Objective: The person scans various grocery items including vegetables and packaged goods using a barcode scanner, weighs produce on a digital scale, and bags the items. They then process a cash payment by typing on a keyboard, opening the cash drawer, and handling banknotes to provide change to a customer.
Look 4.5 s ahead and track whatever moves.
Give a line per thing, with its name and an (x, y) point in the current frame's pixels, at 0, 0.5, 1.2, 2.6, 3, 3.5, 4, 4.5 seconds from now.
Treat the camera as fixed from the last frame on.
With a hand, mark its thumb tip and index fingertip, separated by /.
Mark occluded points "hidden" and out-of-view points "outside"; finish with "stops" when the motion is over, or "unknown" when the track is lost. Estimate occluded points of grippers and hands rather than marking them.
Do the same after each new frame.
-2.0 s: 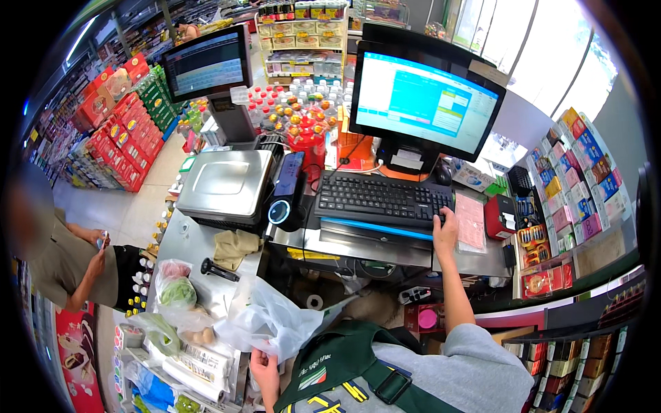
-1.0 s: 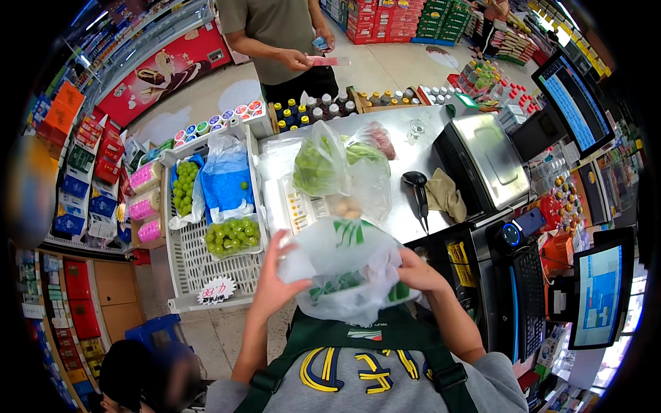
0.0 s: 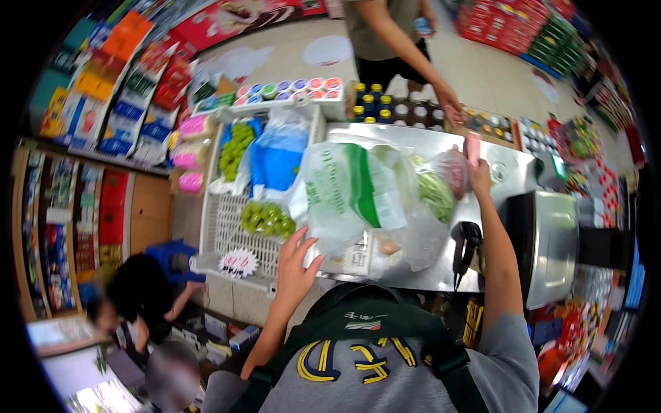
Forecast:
pink 100-yuan banknote: (473, 148) (483, 144) (464, 358) (464, 404) (457, 391) (462, 394) stops
left hand: (320, 258)/(313, 243) (347, 277)/(353, 264) (439, 311)/(443, 305) (461, 388)/(468, 382) (455, 377)/(462, 370) (462, 381)/(469, 375) stops
right hand: (467, 161)/(478, 159) (477, 162)/(481, 160) (481, 353)/(485, 339) (527, 362)/(532, 361) (531, 344)/(534, 343) (525, 362)/(532, 361) outside outside

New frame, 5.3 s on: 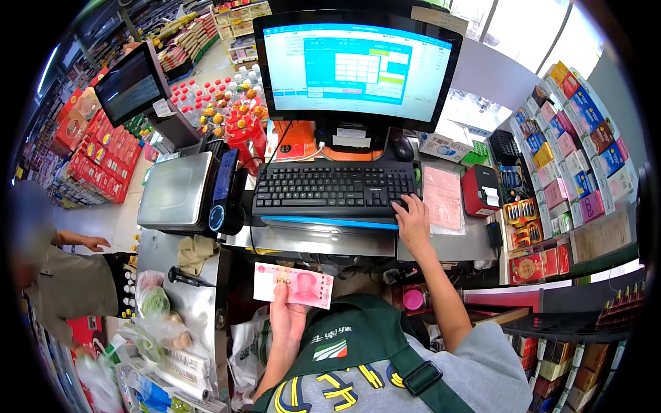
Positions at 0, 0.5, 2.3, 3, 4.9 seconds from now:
pink 100-yuan banknote: (293, 285) (298, 290) (365, 291) hidden hidden
black coin tray: hidden hidden (333, 261) (355, 301) (354, 302)
left hand: (281, 284)/(283, 272) (286, 288)/(287, 277) (303, 244)/(315, 239) (354, 302)/(364, 296) (284, 280)/(299, 271)
right hand: (401, 214)/(399, 204) (416, 215)/(417, 202) (387, 285)/(389, 277) (303, 255)/(302, 248) (321, 292)/(325, 287)

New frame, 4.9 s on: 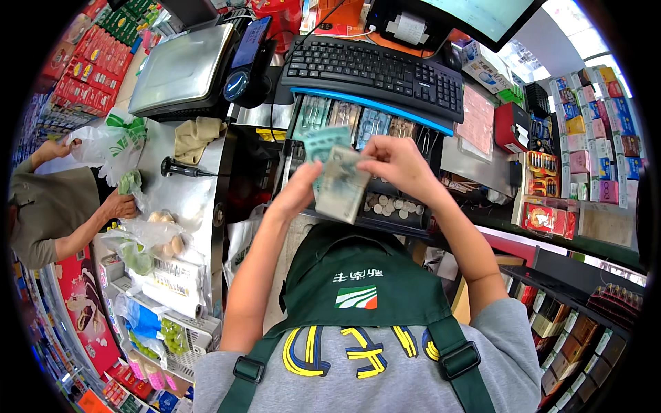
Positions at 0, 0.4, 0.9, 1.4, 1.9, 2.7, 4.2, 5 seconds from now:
black cash drawer: (367, 170) (367, 170) (367, 170) (367, 170) (367, 170) (367, 170) (366, 139) (351, 127)
bunch of teal, grey and purple banknotes: (337, 173) (304, 182) (281, 157) (333, 191) (329, 199) (345, 203) (328, 156) (264, 189)
left hand: (319, 159)/(335, 152) (304, 177)/(317, 165) (285, 150)/(299, 144) (340, 196)/(347, 181) (323, 187)/(341, 183) (345, 194)/(359, 193) (321, 147)/(336, 135) (242, 187)/(260, 166)
right hand: (366, 177)/(371, 172) (344, 142)/(347, 135) (351, 153)/(354, 147) (399, 201)/(401, 195) (382, 231)/(389, 211) (402, 211)/(403, 200) (379, 189)/(374, 168) (376, 146)/(373, 129)

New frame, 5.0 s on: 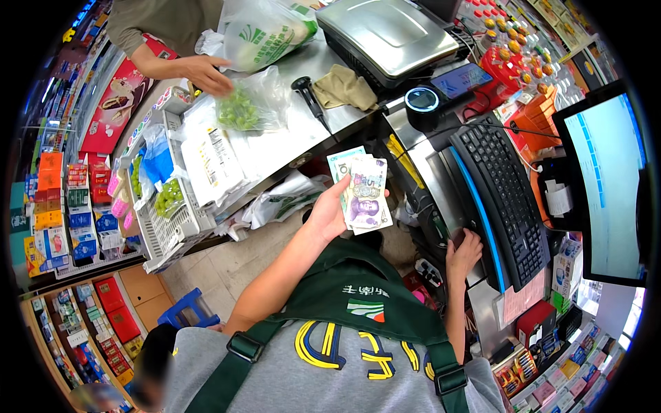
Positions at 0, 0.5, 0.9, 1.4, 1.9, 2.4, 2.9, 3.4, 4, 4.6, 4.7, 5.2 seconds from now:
black cash drawer: (454, 212) (403, 191) hidden hidden hidden hidden hidden hidden hidden hidden hidden hidden
bunch of teal, grey and purple banknotes: (362, 191) (194, 147) (154, 134) (140, 107) (148, 77) (159, 62) (169, 52) (169, 50) outside stops
small silver coins: hidden hidden (244, 130) (230, 108) (233, 91) (232, 68) (233, 57) hidden hidden hidden hidden hidden
left hand: (349, 172)/(375, 172) (270, 139)/(293, 135) (223, 125)/(235, 119) (219, 110)/(221, 103) (219, 91)/(224, 84) (214, 70)/(222, 66) (217, 61)/(225, 60) (216, 129)/(225, 124) (214, 175)/(219, 170) (237, 178)/(238, 174) (241, 178)/(238, 173) (248, 187)/(242, 176)
right hand: (453, 240)/(465, 227) (305, 145)/(303, 146) (256, 125)/(257, 127) (240, 104)/(241, 107) (244, 83)/(244, 86) (244, 63)/(244, 67) (243, 51)/(242, 55) (232, 46)/(231, 49) (243, 113)/(245, 115) (293, 159)/(285, 142) stops

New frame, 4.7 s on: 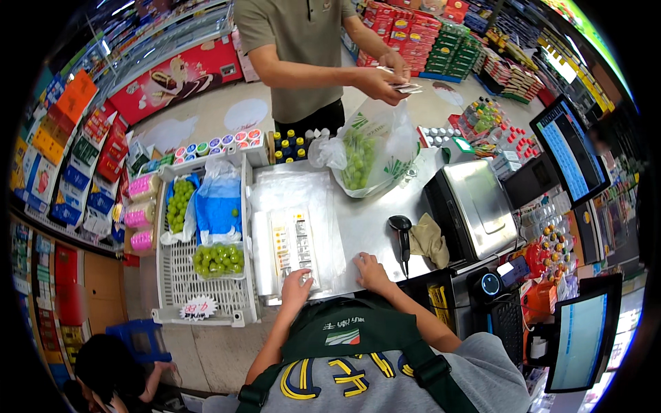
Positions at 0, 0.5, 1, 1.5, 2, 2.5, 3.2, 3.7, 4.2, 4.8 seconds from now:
loose green grape: (234, 213) (234, 213) (234, 213) (234, 213) (234, 213) (234, 213) (234, 213) (239, 209) (219, 204) (222, 221)
left hand: (311, 280)/(307, 272) (312, 291)/(311, 277) (312, 289)/(312, 276) (304, 277)/(299, 266) (248, 254)/(243, 246) (208, 277)/(195, 275) (236, 238)/(233, 232) (239, 214)/(239, 206) (212, 206)/(222, 200) (220, 222)/(216, 218)

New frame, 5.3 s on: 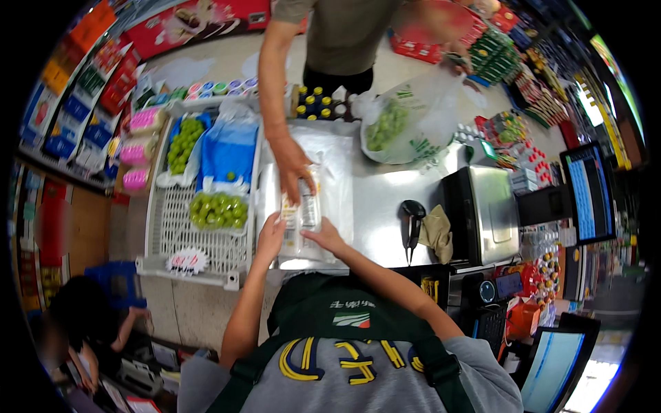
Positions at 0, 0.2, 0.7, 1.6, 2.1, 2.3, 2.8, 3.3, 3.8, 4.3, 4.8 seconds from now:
white plastic shopping bag with green print: (411, 122) (411, 122) (411, 122) (409, 133) (408, 129) (408, 128) (407, 116) (411, 104) (404, 65) stops
white food packet with yellow and black print: (302, 210) (325, 204) (407, 117) (443, 95) (443, 95) (443, 95) (443, 95) hidden hidden hidden hidden
loose green grape: (229, 176) (229, 176) (229, 176) (229, 176) (229, 176) (229, 176) (229, 176) (229, 176) (229, 176) (236, 175) (267, 176)
left hand: (283, 221)/(278, 212) (270, 222)/(271, 218) (344, 169)/(341, 167) (399, 150)/(399, 150) (397, 147)/(397, 147) (395, 158)/(395, 157) (347, 202)/(349, 200) (322, 211)/(320, 205) (218, 182)/(208, 181) (220, 186)/(208, 181) (208, 170)/(205, 161)
right hand: (304, 231)/(314, 220) (329, 222)/(329, 217) (422, 128)/(413, 127) (426, 133)/(432, 124) (405, 162)/(409, 161) (410, 148)/(409, 148) (415, 128)/(409, 119) (429, 107)/(435, 92) (322, 194)/(318, 183) (237, 182)/(233, 174) (269, 175)/(264, 170)

